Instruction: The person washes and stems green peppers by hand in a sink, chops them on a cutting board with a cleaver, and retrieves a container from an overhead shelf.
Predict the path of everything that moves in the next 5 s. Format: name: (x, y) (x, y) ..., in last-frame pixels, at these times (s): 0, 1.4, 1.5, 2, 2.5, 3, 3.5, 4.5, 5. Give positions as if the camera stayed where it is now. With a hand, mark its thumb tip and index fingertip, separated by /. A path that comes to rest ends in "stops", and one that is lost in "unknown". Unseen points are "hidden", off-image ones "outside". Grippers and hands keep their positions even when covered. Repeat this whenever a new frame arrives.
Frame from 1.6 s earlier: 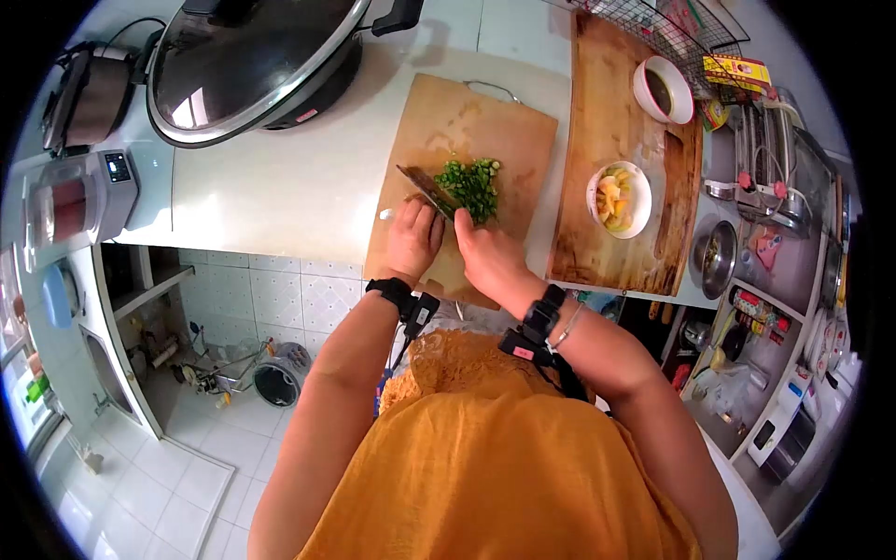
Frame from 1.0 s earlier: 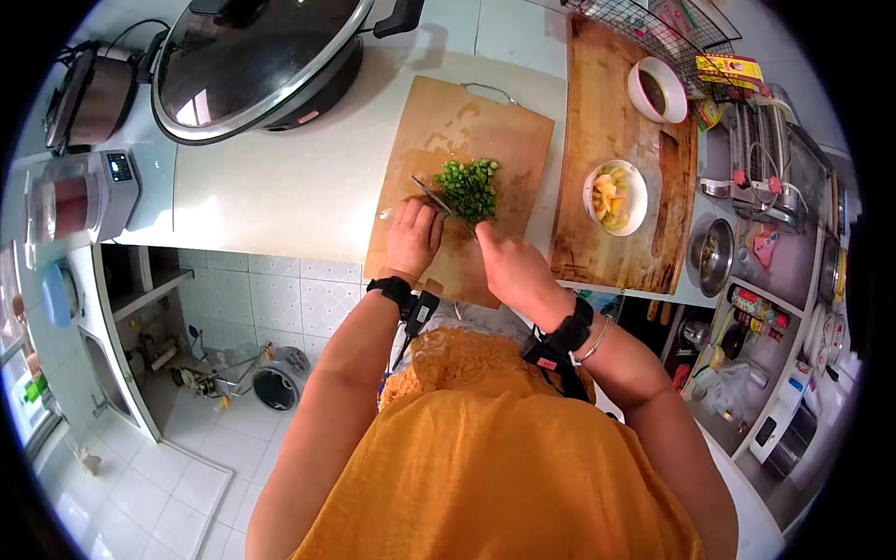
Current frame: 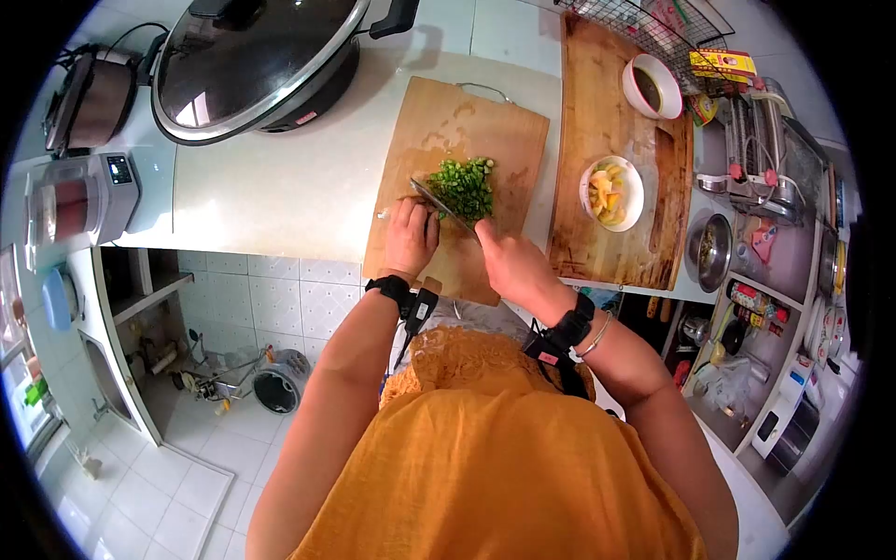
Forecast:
steel cleaver: (444, 206) (474, 190) (483, 185) (438, 210) (408, 187) (452, 196) (428, 214) (439, 213) (405, 194)
bunch of green peppers: (426, 207) (428, 218) (428, 219) (425, 214) (416, 208) (427, 221) (420, 219) (424, 227) (414, 219)
right hand: (496, 259)/(486, 228) (499, 243)/(506, 212) (504, 238)/(512, 209) (488, 265)/(481, 238) (454, 242)/(446, 213) (480, 246)/(485, 215) (477, 265)/(469, 238) (481, 265)/(477, 237) (450, 247)/(443, 217)

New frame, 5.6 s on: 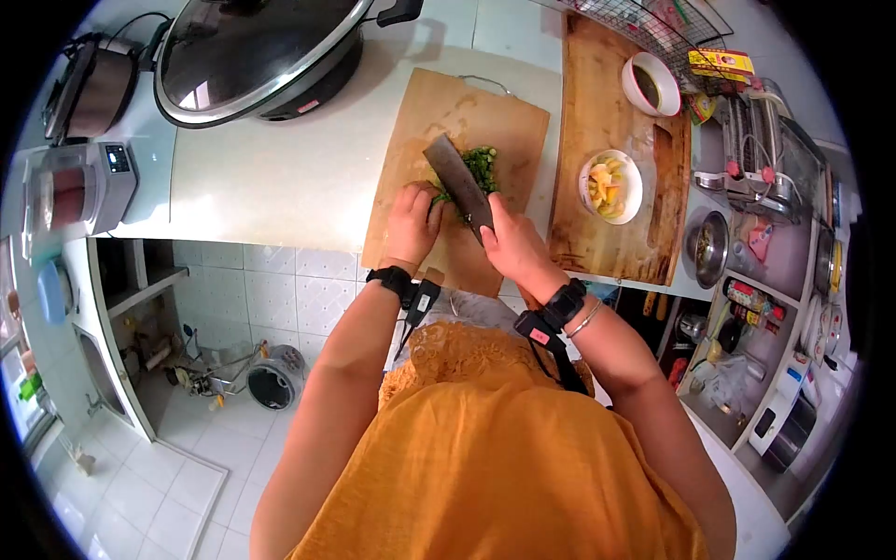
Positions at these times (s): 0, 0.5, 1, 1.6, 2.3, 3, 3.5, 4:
steel cleaver: (458, 181) (435, 192) (417, 171) (440, 196) (435, 187) (425, 171) (434, 205) (430, 186)
bunch of green peppers: (435, 200) (423, 199) (422, 195) (423, 207) (420, 203) (422, 204) stops
left hand: (439, 206)/(435, 196) (433, 208)/(431, 199) (432, 206)/(431, 201) (429, 212)/(428, 205) (427, 211)/(427, 206) (426, 210)/(427, 206) (426, 221)/(424, 212) (424, 217)/(423, 213)
right hand: (484, 229)/(492, 197) (482, 248)/(474, 218) (459, 226)/(452, 193) (484, 251)/(477, 222) (467, 233)/(471, 208) (453, 219)/(455, 189) (478, 258)/(471, 229) (467, 238)/(463, 207)

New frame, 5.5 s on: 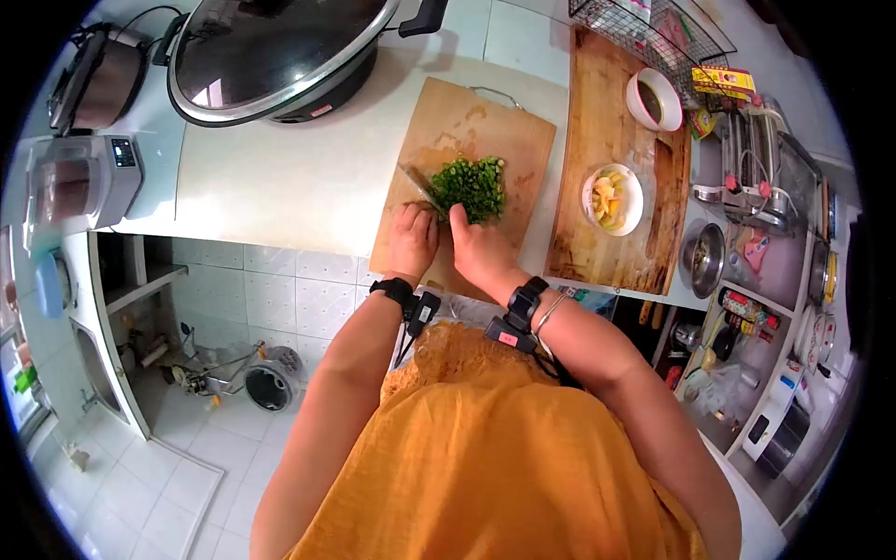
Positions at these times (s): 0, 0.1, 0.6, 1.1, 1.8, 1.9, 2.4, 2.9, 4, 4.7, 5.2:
steel cleaver: (424, 190) (437, 186) (431, 203) (439, 193) (432, 192) (433, 196) (412, 201) (441, 208) (469, 190) (496, 237) (506, 234)
left hand: (433, 219)/(433, 215) (434, 219)/(435, 214) (430, 220)/(429, 216) (425, 222)/(423, 217) (425, 226)/(423, 221) (425, 229)/(422, 221) (422, 225)/(420, 223) (401, 215)/(405, 207) (394, 198)/(400, 191) (455, 199)/(457, 197) (484, 244)/(498, 219)
right hand: (464, 246)/(460, 211) (466, 237)/(467, 205) (474, 258)/(466, 224) (467, 240)/(472, 210) (461, 240)/(463, 210) (464, 243)/(467, 213) (455, 251)/(452, 220) (468, 245)/(472, 216) (519, 237)/(513, 207) (544, 229)/(544, 227) (546, 230)/(547, 230)

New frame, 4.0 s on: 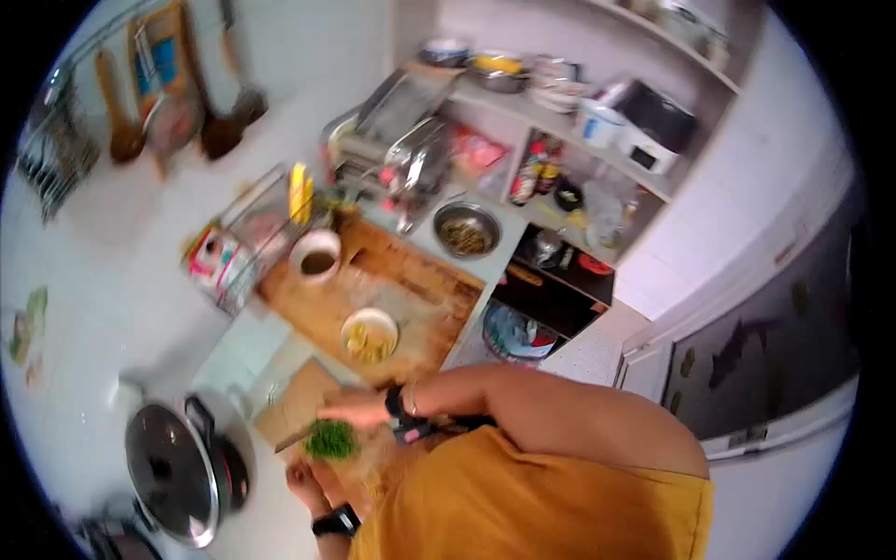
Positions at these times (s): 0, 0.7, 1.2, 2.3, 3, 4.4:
steel cleaver: (295, 437) (348, 427) (351, 421) (356, 428) (304, 367) (312, 372)
pile of chopped green pepper: (330, 440) (330, 440) (330, 440) (316, 419) (327, 417) (327, 417)
left hand: (305, 469)/(303, 463) (317, 439)/(316, 437) (340, 442)/(332, 424) (334, 431)/(323, 416) (321, 441)/(319, 433) (311, 444)/(316, 440)
right hand: (344, 419)/(320, 416) (346, 400)/(343, 401) (348, 399)/(347, 399) (356, 403)/(353, 403) (335, 383)/(326, 376) (368, 390)/(360, 387)

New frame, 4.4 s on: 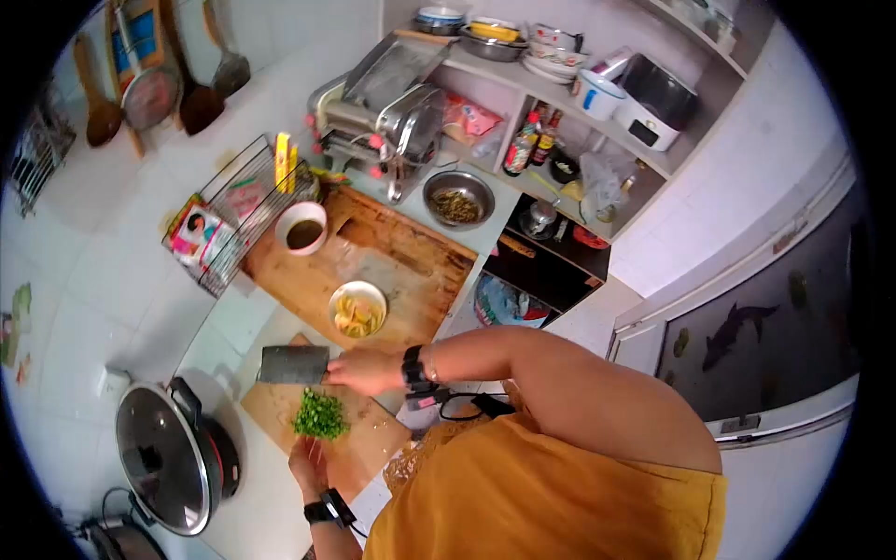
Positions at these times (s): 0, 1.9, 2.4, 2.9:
clear plastic container with cream lid: (612, 64) hidden hidden (621, 1)

